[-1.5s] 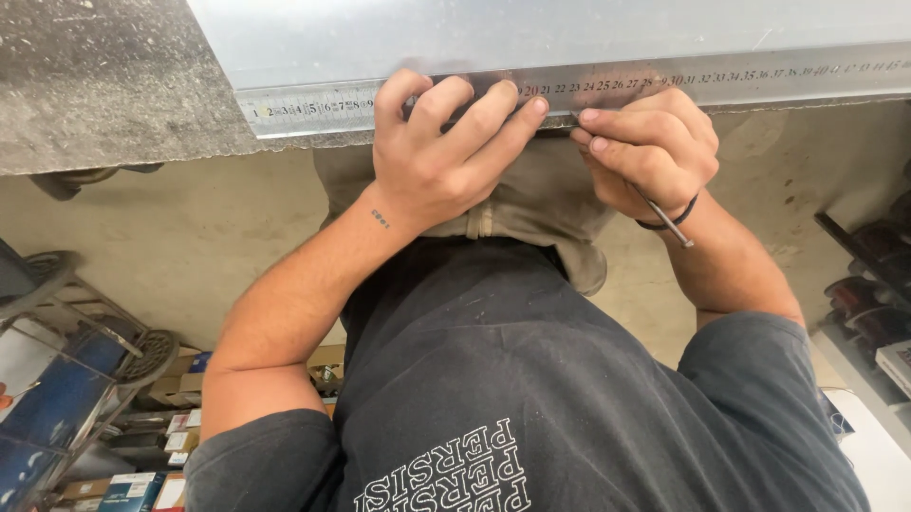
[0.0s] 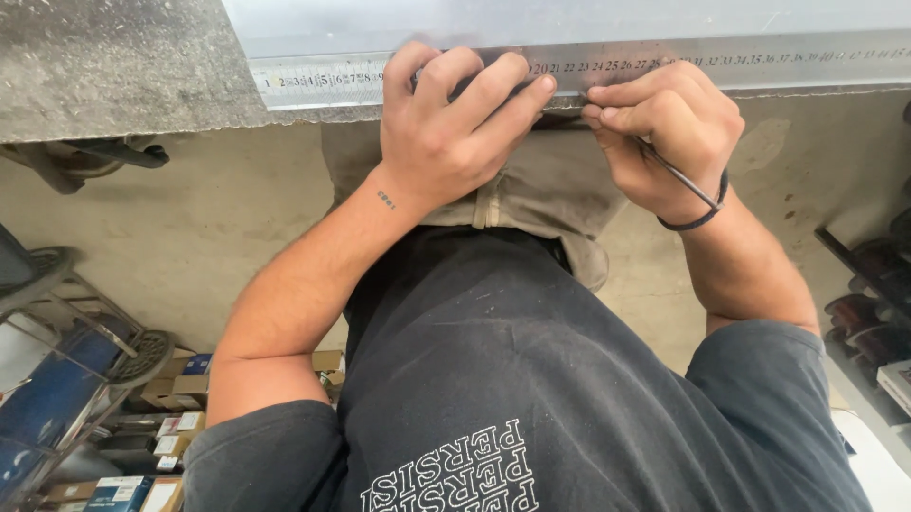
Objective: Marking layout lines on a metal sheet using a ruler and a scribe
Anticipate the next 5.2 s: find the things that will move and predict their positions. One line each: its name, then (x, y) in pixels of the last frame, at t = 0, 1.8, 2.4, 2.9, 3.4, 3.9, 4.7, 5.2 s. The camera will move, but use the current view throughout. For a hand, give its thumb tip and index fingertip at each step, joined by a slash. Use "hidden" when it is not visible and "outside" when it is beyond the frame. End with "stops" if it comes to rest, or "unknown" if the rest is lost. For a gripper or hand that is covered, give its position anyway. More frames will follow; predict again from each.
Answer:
long wide steel ruler: (584, 71) (606, 70) (627, 63) (649, 39) (640, 18) (640, 17) stops
nail-like metal scribe: (663, 162) (780, 67) (795, 47) (705, 163) (666, 163) (669, 160) stops
left hand: (526, 90)/(539, 85) (538, 95)/(551, 87) (572, 11)/(624, 32) (592, 6)/(608, 26) outside/(594, 13) outside/(602, 4) outside outside
right hand: (590, 105)/(613, 129) (714, 20)/(689, 52) (693, 31)/(686, 69) (626, 92)/(663, 130) (615, 90)/(650, 126) (614, 84)/(651, 121) stops

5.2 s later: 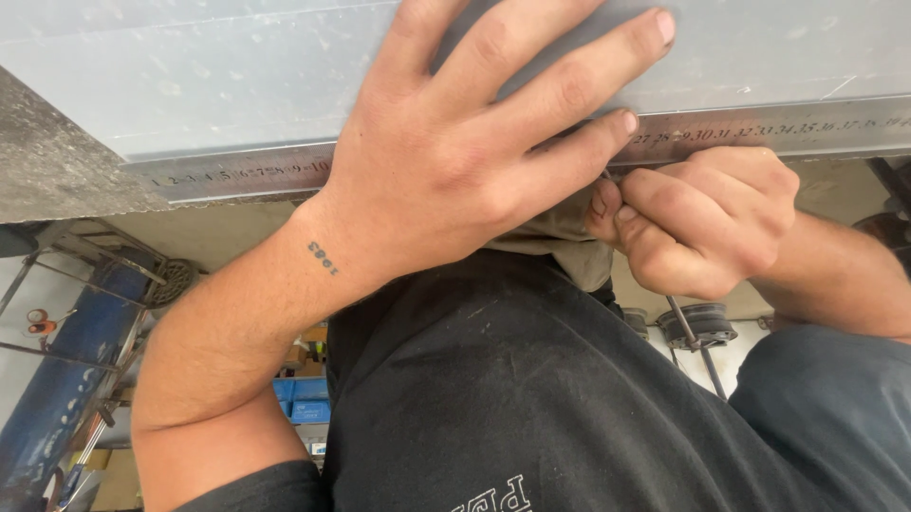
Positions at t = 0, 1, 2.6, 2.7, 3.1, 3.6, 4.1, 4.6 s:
long wide steel ruler: (652, 138) (651, 139) (690, 200) (712, 201) (679, 185) (677, 169) (699, 146) (698, 139)
nail-like metal scribe: (666, 292) (667, 294) hidden (845, 1) (867, 283) (818, 233) (732, 271) (717, 275)
left hand: (642, 109)/(607, 118) (635, 110)/(602, 122) (636, 169)/(628, 172) (635, 175)/(632, 175) (643, 172)/(647, 158) (665, 133)/(627, 151) (662, 104)/(630, 138) (661, 95)/(633, 126)

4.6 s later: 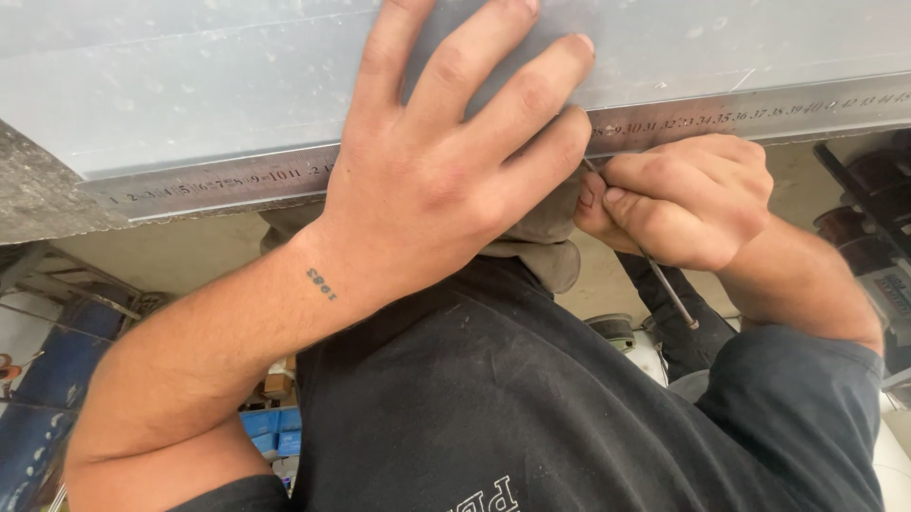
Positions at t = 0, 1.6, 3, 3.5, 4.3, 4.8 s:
long wide steel ruler: (605, 131) (597, 204) hidden hidden hidden hidden
nail-like metal scribe: (648, 256) (758, 257) hidden hidden outside (419, 199)
left hand: (564, 94)/(550, 123) (373, 267)/(333, 170) unknown
right hand: (588, 175)/(620, 208) (735, 233)/(755, 188) unknown

